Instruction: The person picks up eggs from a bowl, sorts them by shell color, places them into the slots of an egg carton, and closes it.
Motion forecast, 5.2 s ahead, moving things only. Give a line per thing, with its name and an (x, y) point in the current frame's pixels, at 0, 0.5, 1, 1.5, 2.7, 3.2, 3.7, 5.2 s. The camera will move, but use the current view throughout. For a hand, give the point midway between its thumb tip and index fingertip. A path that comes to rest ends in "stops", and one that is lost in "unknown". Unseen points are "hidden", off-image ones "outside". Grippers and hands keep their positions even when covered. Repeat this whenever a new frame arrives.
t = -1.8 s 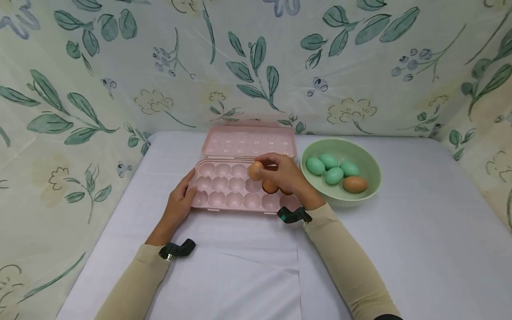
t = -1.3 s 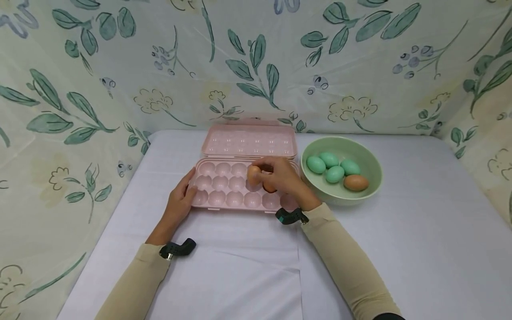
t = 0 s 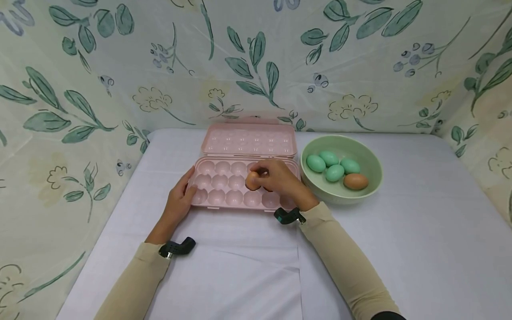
right hand: (254, 175) (254, 173) (262, 165) (272, 158) (331, 163) (346, 169) (351, 172) (350, 182)

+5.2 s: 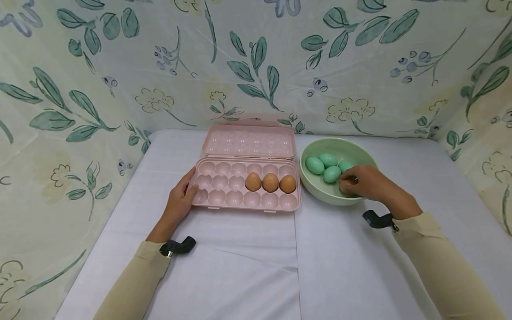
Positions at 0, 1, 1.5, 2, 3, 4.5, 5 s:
brown egg: (348, 185) (344, 183) (339, 180) (330, 173) (309, 161) (259, 164) (245, 167)
right hand: (348, 183) (344, 179) (340, 174) (331, 167) (312, 153) (262, 157) (247, 159)

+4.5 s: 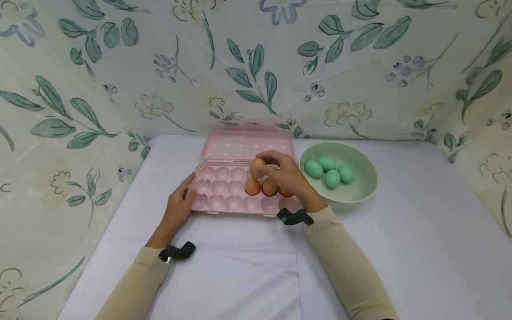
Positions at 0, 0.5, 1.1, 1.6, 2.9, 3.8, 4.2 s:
brown egg: (258, 168) (244, 171) (237, 175) (236, 182) (235, 186) stops
right hand: (260, 161) (246, 164) (240, 169) (237, 175) (236, 180) (240, 175) (248, 167)

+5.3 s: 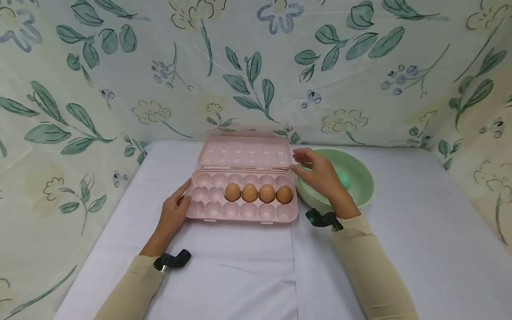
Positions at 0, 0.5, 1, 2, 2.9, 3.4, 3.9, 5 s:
right hand: (296, 159) (307, 162) (310, 165) (308, 174) (307, 179) (306, 177) (306, 172) (307, 166)

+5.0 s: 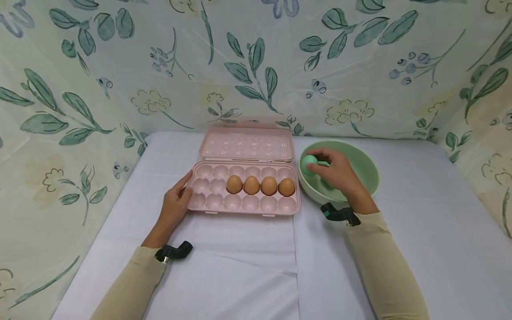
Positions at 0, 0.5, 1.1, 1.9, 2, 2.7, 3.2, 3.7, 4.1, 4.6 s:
green egg: (310, 164) (307, 165) (298, 177) (288, 193) (288, 194) (287, 201) stops
right hand: (311, 160) (308, 159) (301, 171) (290, 189) (290, 189) (288, 197) (287, 200) (292, 198) (302, 188) (315, 178)

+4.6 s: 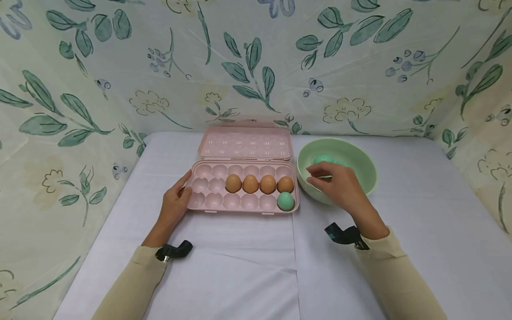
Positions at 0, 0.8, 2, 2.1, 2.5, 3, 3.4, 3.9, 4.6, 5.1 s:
green egg: (329, 177) (329, 177) (329, 177) (329, 177) (327, 181) (327, 182) (327, 182) (325, 180) (322, 173) (318, 169)
right hand: (313, 176) (329, 165) (330, 172) (329, 174) (327, 176) (326, 178) (327, 178) (325, 176) (322, 168) (319, 164)

